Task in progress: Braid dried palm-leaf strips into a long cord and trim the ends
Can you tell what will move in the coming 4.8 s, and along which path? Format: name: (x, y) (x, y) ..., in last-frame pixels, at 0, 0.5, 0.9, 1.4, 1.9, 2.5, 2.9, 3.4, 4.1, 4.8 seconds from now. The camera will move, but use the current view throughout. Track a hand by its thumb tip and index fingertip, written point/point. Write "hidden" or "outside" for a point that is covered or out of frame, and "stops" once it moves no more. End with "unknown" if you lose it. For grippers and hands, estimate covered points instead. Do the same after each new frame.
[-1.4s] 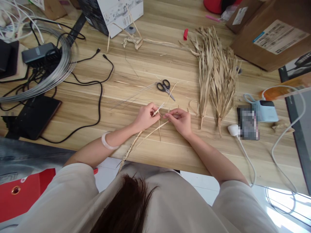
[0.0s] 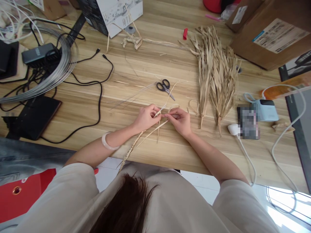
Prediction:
braided palm-leaf cord: (138, 137) (139, 137) (139, 136) (140, 136) (141, 137) (139, 137) (138, 136) (137, 130) (141, 137) (141, 137)
left hand: (163, 116)/(159, 113) (162, 115)/(162, 110) (161, 108)/(160, 113) (162, 109)/(159, 113) (163, 113)/(160, 116) (162, 111)/(159, 115) (160, 105)/(156, 110) (155, 96)/(152, 103) (164, 107)/(159, 112) (164, 107)/(159, 112)
right hand: (166, 115)/(168, 116) (166, 115)/(170, 116) (166, 116)/(169, 116) (167, 113)/(171, 115) (166, 114)/(168, 116) (166, 119)/(165, 121) (166, 122)/(163, 124) (163, 126)/(164, 127) (162, 117)/(164, 119) (165, 118)/(164, 110)

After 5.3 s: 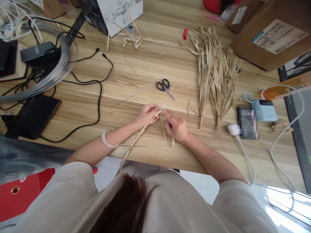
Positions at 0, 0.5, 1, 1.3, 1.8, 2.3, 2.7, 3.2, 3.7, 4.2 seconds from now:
right hand: (167, 121)/(161, 111) (166, 123)/(159, 111) (165, 125)/(159, 110) (162, 121)/(161, 115) (164, 118)/(162, 117) (166, 120)/(160, 116) (164, 122)/(156, 113) (161, 117)/(163, 115) (164, 116)/(162, 116) (164, 118)/(161, 116)

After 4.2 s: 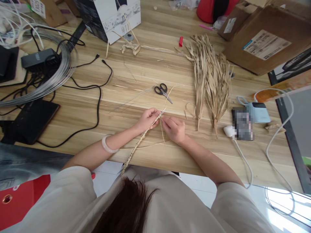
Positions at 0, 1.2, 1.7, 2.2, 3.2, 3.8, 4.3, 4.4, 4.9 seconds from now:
right hand: (162, 121)/(160, 119) (162, 122)/(160, 120) (162, 121)/(160, 119) (162, 123)/(159, 119) (163, 120)/(160, 117) (168, 116)/(166, 114) (168, 114)/(170, 114) (168, 114)/(170, 113) (176, 108)/(173, 104)

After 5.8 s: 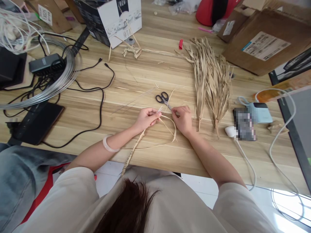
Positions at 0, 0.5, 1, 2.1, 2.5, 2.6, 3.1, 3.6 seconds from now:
black-handled scissors: (165, 102) (164, 103) (176, 112) (173, 107) (179, 106) (179, 106) (179, 106) (175, 106)
right hand: (173, 112)/(170, 112) (180, 110)/(178, 112) (183, 118)/(183, 117) (174, 110)/(172, 111) (176, 111)/(179, 105) stops

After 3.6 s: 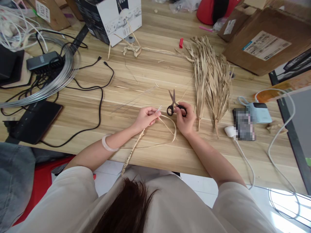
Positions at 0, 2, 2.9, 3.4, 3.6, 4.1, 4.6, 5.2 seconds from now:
black-handled scissors: (174, 106) (179, 109) (180, 107) (173, 114) (175, 111) (171, 113) (165, 116) (166, 114)
left hand: (164, 113)/(159, 115) (161, 112)/(159, 115) (158, 110)/(161, 112) (158, 110)/(163, 105) (158, 110)/(162, 106) (158, 110)/(159, 114) (157, 108)/(159, 113) (157, 106)/(156, 110)
right hand: (177, 109)/(178, 104) (172, 114)/(181, 106) (175, 111)/(176, 106) (173, 117)/(170, 98) (173, 114)/(185, 92) (171, 117)/(171, 111) (167, 121)/(164, 115) (171, 119)/(166, 114)

